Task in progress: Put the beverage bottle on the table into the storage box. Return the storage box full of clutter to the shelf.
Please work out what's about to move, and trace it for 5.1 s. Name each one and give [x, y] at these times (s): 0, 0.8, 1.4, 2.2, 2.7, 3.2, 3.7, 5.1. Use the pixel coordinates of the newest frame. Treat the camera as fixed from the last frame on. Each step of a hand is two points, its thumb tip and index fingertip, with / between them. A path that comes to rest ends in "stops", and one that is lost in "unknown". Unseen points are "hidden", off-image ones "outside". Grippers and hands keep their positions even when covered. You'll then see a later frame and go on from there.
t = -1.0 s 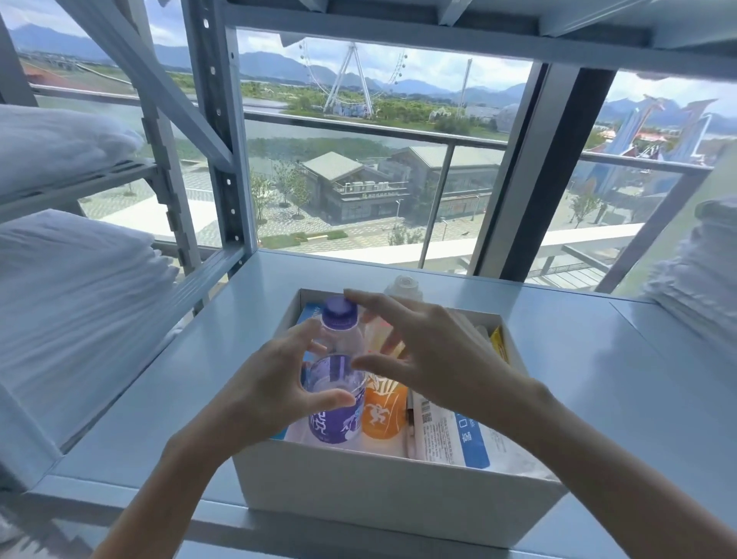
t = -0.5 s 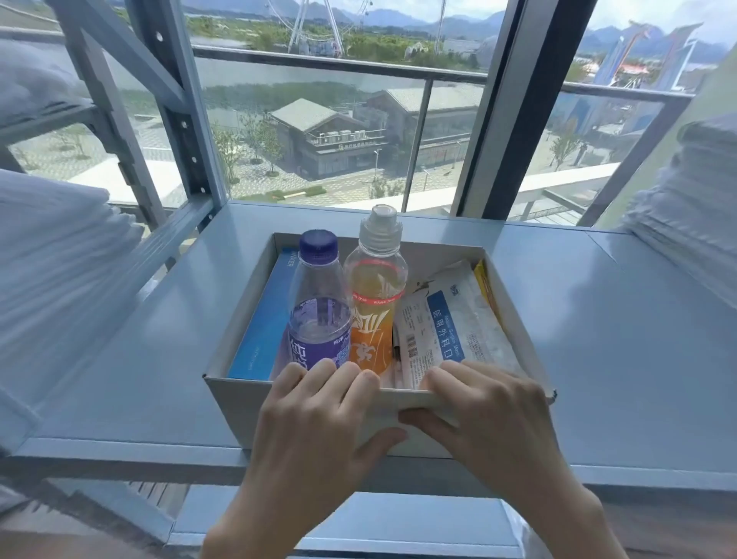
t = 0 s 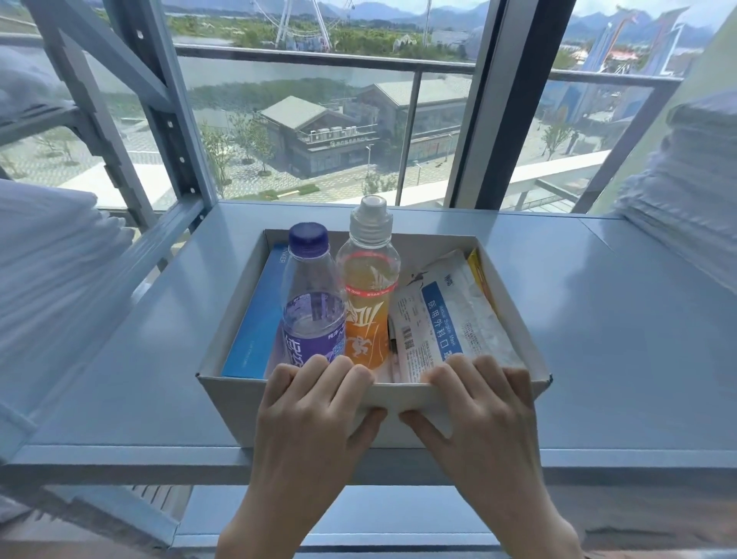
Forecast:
white storage box with bottles and clutter: [375, 338] [374, 339] [375, 340] [374, 446] outside hidden hidden hidden
left hand: [382, 397]/[360, 390] [239, 276]/[249, 234] [241, 279]/[239, 279] [84, 444]/[81, 443] unknown
right hand: [404, 404]/[430, 391] [503, 296]/[495, 293] [495, 293]/[501, 299] [513, 327]/[515, 330] outside unknown

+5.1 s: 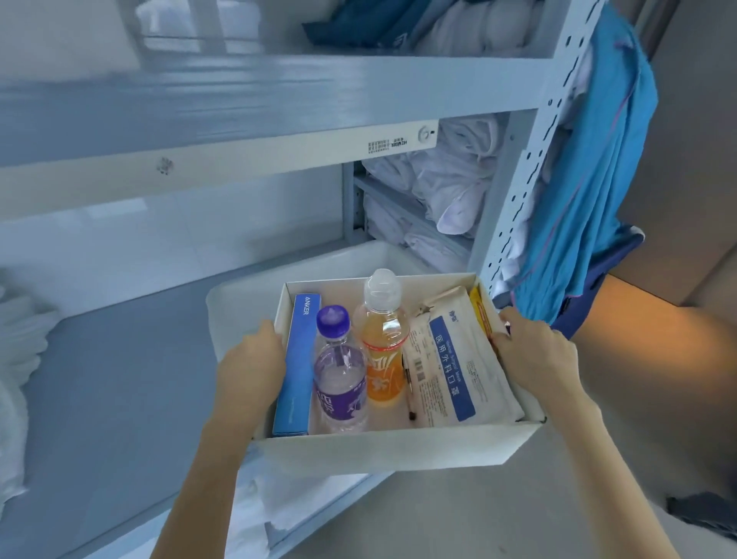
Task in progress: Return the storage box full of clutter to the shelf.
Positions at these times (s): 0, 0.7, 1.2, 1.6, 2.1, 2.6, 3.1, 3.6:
white storage box with bottles and clutter: [391, 371] [340, 294] [357, 313] [364, 315] [370, 310] [377, 310] [378, 306] [380, 305]
left hand: [267, 337]/[263, 346] [239, 297]/[235, 297] [282, 323]/[276, 323] [299, 327]/[293, 334] [319, 341]/[312, 339] [327, 347]/[315, 344] [334, 342]/[322, 342] [378, 355]/[328, 335]
right hand: [498, 321]/[503, 321] [398, 244]/[399, 244] [400, 272]/[403, 274] [406, 285]/[411, 288] [432, 299]/[421, 298] [442, 298]/[435, 292] [440, 297]/[434, 288] [435, 302]/[428, 307]

